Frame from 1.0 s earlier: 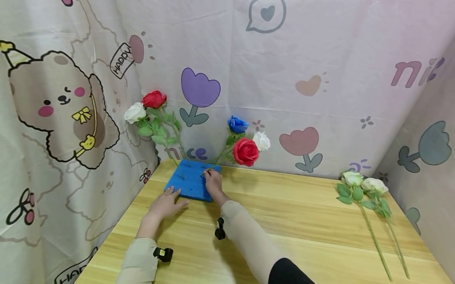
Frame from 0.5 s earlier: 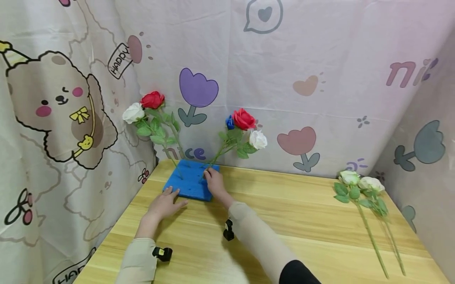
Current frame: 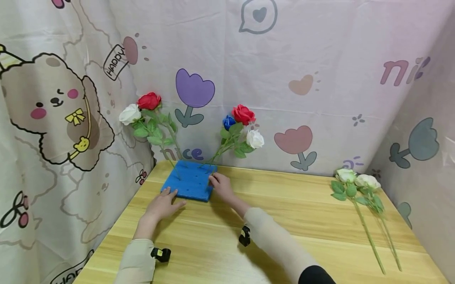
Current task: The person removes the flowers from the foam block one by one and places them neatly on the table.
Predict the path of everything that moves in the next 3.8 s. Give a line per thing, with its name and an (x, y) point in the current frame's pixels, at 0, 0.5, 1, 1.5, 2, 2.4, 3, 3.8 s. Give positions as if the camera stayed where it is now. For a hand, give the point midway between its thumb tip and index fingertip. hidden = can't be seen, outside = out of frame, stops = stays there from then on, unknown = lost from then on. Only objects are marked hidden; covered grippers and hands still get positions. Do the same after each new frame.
red artificial rose: (242, 118) (248, 118) (262, 119) (282, 124) (299, 129) (307, 135) (322, 151) (324, 169)
right hand: (205, 181) (214, 190) (227, 195) (244, 201) (265, 206) (283, 214) (306, 227) (320, 237)

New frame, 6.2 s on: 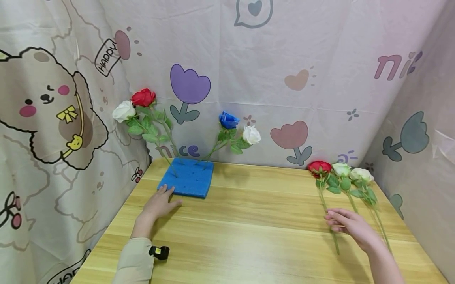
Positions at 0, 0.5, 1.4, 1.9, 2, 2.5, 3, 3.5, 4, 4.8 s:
white artificial rose: (250, 136) (250, 136) (250, 136) (250, 136) (250, 136) (250, 136) (250, 136) (250, 136) (250, 136) (242, 131)
right hand: (326, 213) (303, 202) (251, 190) (227, 181) (223, 178) (206, 173) (202, 169) (198, 166) (197, 160) (196, 158)

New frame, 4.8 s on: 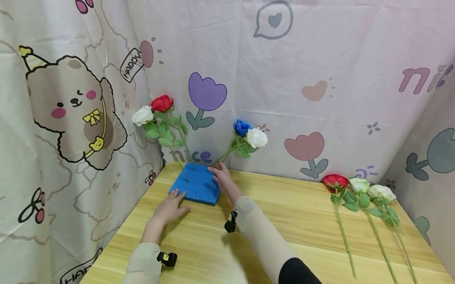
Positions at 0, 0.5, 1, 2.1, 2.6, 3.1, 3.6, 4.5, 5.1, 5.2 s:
white artificial rose: (256, 140) (257, 146) (258, 146) (252, 151) (226, 128) (233, 111) (253, 113) (316, 130) (339, 146) (339, 150)
right hand: (208, 164) (210, 164) (211, 163) (209, 165) (204, 160) (206, 160) (219, 174) (272, 197) (302, 214) (305, 217)

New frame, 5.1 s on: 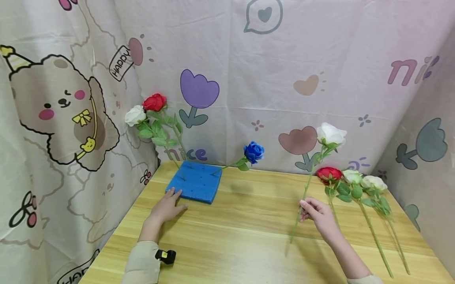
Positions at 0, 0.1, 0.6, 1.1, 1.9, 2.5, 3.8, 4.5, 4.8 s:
white artificial rose: (331, 139) (331, 143) (319, 163) (311, 174) stops
right hand: (296, 206) (299, 209) (305, 223) (310, 225) (312, 219) (319, 219) (261, 196) (231, 188) (223, 184)

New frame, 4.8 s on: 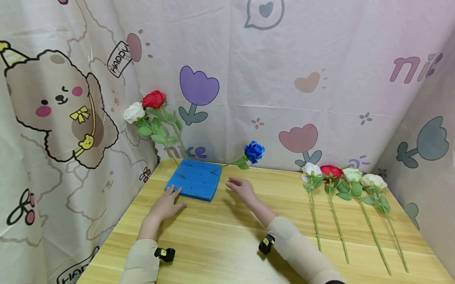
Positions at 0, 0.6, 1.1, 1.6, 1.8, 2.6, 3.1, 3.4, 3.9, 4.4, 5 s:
blue artificial rose: (253, 152) (253, 152) (249, 151) (251, 147) (251, 146) (253, 141) (245, 138) (227, 133) (219, 128) (221, 121) (237, 121)
right hand: (223, 182) (215, 172) (214, 166) (215, 165) (215, 165) (216, 162) (214, 162) (209, 162) (207, 160) (208, 155) (218, 161)

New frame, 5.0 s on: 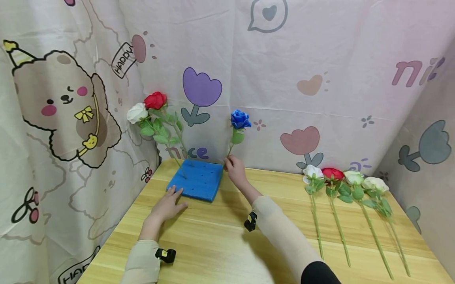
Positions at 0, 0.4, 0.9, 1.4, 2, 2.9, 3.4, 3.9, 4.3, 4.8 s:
blue artificial rose: (240, 122) (249, 129) (260, 135) (273, 143) (287, 150) (292, 168) (295, 171) stops
right hand: (220, 162) (226, 170) (235, 177) (252, 186) (271, 193) (286, 203) (293, 202) (301, 203) (305, 206) (301, 198)

